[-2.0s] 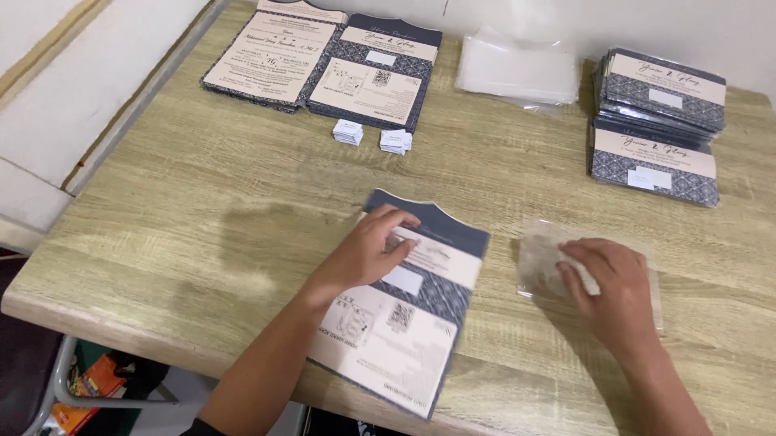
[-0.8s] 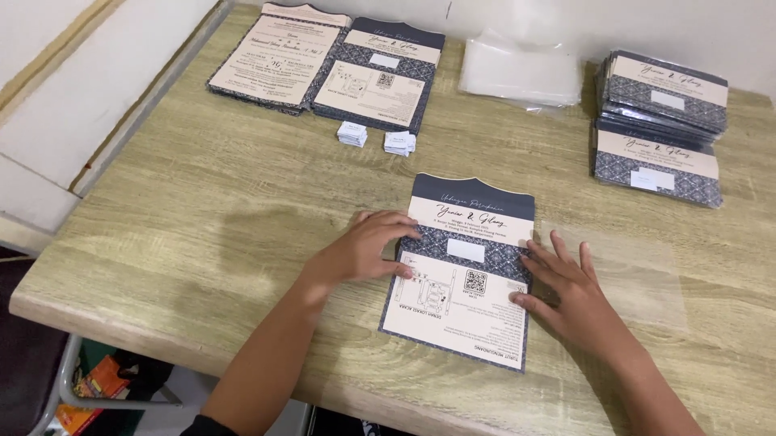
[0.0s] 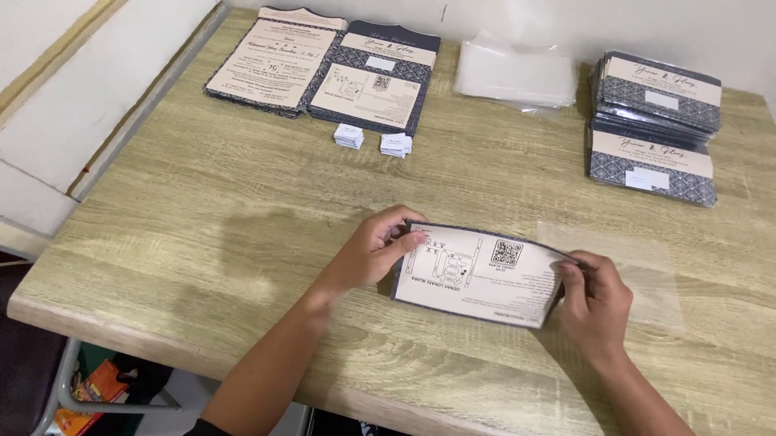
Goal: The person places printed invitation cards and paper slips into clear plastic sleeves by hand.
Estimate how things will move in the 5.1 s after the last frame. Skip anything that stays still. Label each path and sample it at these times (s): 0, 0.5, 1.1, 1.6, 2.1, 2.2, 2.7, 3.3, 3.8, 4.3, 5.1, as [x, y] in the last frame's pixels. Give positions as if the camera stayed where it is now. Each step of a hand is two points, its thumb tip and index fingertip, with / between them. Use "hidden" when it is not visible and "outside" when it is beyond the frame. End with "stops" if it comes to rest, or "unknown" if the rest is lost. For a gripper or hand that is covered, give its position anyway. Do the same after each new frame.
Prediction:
navy and cream invitation card: [479, 274] [466, 275] [450, 278] [452, 269] [456, 264] [456, 258] [461, 260] [485, 312] [455, 324] [453, 327] [451, 297]
left hand: [422, 243]/[429, 237] [414, 226]/[418, 204] [416, 270]/[422, 261] [420, 286]/[434, 263] [440, 307]/[445, 288] [445, 296]/[447, 287] [433, 270]/[451, 270] [433, 249]/[432, 253] [419, 272]/[400, 267] [442, 296]/[466, 276] [443, 279]/[423, 249]
right hand: [564, 263]/[563, 259] [538, 285]/[523, 253] [493, 338]/[488, 288] [503, 309]/[481, 282] [479, 308]/[476, 293] [485, 299]/[479, 290] [508, 290]/[508, 282] [567, 272]/[559, 279] [496, 290]/[496, 283] [499, 308]/[467, 278] [505, 306]/[506, 282]

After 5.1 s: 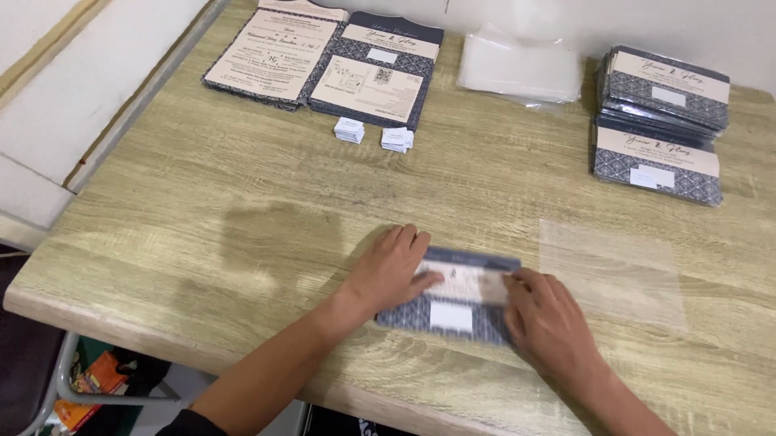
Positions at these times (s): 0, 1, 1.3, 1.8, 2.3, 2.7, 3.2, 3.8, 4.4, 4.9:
navy and cream invitation card: [451, 296] [459, 251] [459, 253] [463, 253] [469, 252] [470, 290] [457, 295] [460, 310] [493, 242] [479, 284]
left hand: [443, 277]/[423, 246] [442, 279]/[428, 221] [404, 287]/[416, 229] [406, 305]/[417, 235] [422, 244]/[431, 240] [426, 243]/[429, 231] [414, 237]/[434, 233] [434, 259]/[441, 263] [380, 208]/[423, 199] [453, 268]/[459, 260]
right hand: [506, 305]/[507, 280] [474, 320]/[459, 287] [512, 300]/[505, 295] [526, 283]/[523, 278] [531, 280]/[526, 270] [531, 269]/[529, 258] [520, 281]/[515, 266] [498, 291]/[500, 286] [541, 264]/[546, 258] [500, 289]/[493, 266]

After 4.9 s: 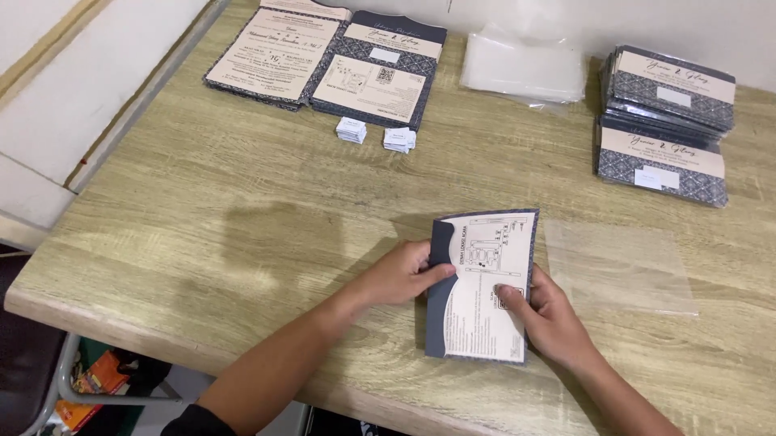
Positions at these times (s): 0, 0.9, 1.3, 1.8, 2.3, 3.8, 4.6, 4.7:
navy and cream invitation card: [481, 286] [477, 282] [435, 344] [453, 331] [464, 354] [477, 285] [474, 275] [475, 276]
left hand: [456, 271]/[462, 262] [456, 279]/[459, 240] [430, 322]/[464, 296] [429, 293]/[435, 298] [449, 313]/[461, 315] [429, 239]/[435, 230] [425, 234]/[430, 222] [426, 240]/[430, 223]
right hand: [503, 291]/[496, 268] [497, 300]/[494, 267] [523, 292]/[518, 253] [515, 287]/[506, 292] [492, 315]/[490, 319] [554, 261]/[545, 260] [544, 266]/[540, 249] [545, 268]/[542, 249]

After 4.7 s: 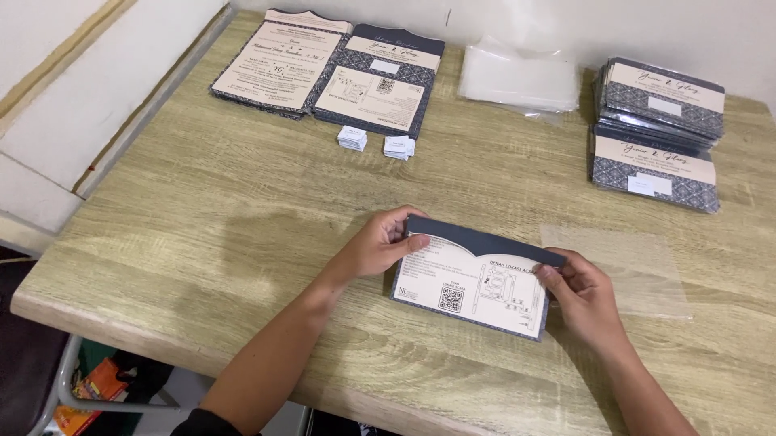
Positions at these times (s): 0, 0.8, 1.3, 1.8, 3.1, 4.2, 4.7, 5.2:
navy and cream invitation card: [473, 279] [479, 266] [476, 277] [477, 277] [470, 226] [443, 220] [437, 216] [437, 216]
clear plastic sleeve: [616, 269] [616, 269] [616, 269] [616, 269] [618, 272] [576, 259] [515, 291] [522, 300]
left hand: [425, 243]/[430, 227] [430, 242]/[437, 226] [413, 239]/[422, 236] [432, 252]/[439, 223] [426, 239]/[430, 227] [421, 211]/[369, 168] [478, 280]/[453, 249] [467, 286]/[453, 286]
right hand: [542, 271]/[539, 252] [528, 283]/[526, 260] [546, 268]/[537, 253] [528, 284]/[533, 245] [584, 256]/[560, 255] [536, 293]/[534, 256] [479, 329]/[477, 268] [473, 333]/[479, 261]

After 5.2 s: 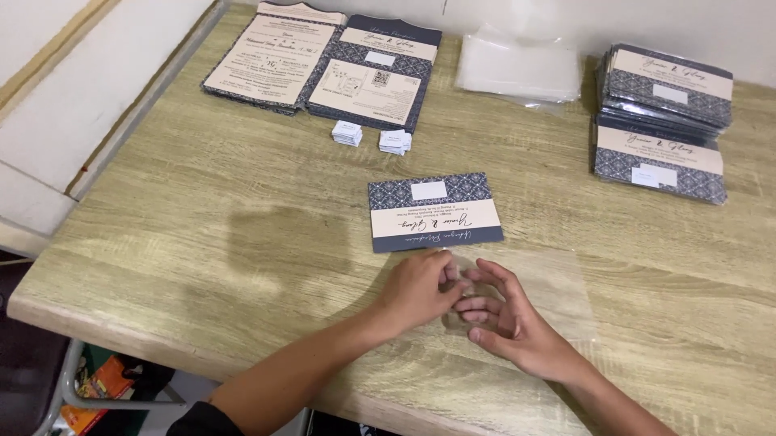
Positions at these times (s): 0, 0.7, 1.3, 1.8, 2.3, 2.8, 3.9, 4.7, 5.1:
clear plastic sleeve: [521, 299] [525, 298] [520, 309] [524, 310] [531, 303] [530, 294] [526, 290] [529, 316] [529, 319]
left hand: [466, 285]/[452, 285] [452, 267]/[445, 267] [452, 271]/[450, 270] [452, 314]/[472, 308] [449, 307]/[455, 309] [455, 302]/[451, 304] [454, 302]/[469, 270] [454, 303]/[465, 275] [457, 310]/[480, 268]
right hand: [472, 334]/[477, 260] [509, 292]/[506, 247] [474, 319]/[475, 260] [472, 326]/[478, 260] [489, 322]/[484, 259] [509, 303]/[510, 268] [528, 294]/[522, 287] [513, 297]/[514, 286] [484, 301]/[489, 278]

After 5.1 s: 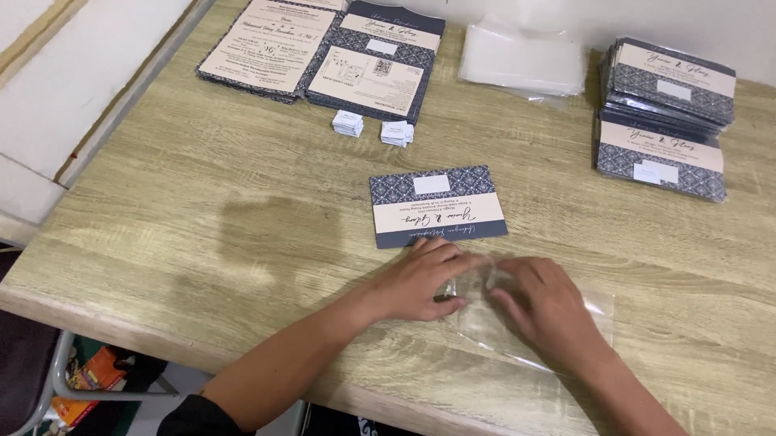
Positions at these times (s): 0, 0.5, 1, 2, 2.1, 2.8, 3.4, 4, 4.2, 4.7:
clear plastic sleeve: [533, 312] [532, 302] [531, 292] [534, 275] [534, 274] [539, 278] [535, 283] [542, 282] [540, 279] [536, 274]
left hand: [461, 303]/[484, 262] [464, 299]/[469, 265] [468, 303]/[472, 265] [468, 294]/[471, 258] [467, 294]/[470, 259] [467, 294]/[471, 247] [469, 300]/[469, 259] [471, 298]/[475, 257] stops
right hand: [487, 295]/[493, 271] [521, 279]/[518, 272] [523, 281]/[524, 262] [601, 274]/[605, 252] [602, 272]/[608, 251] [610, 249]/[618, 231] [600, 247]/[587, 240] [606, 250]/[604, 242] [602, 276]/[598, 265] [591, 279]/[591, 264]

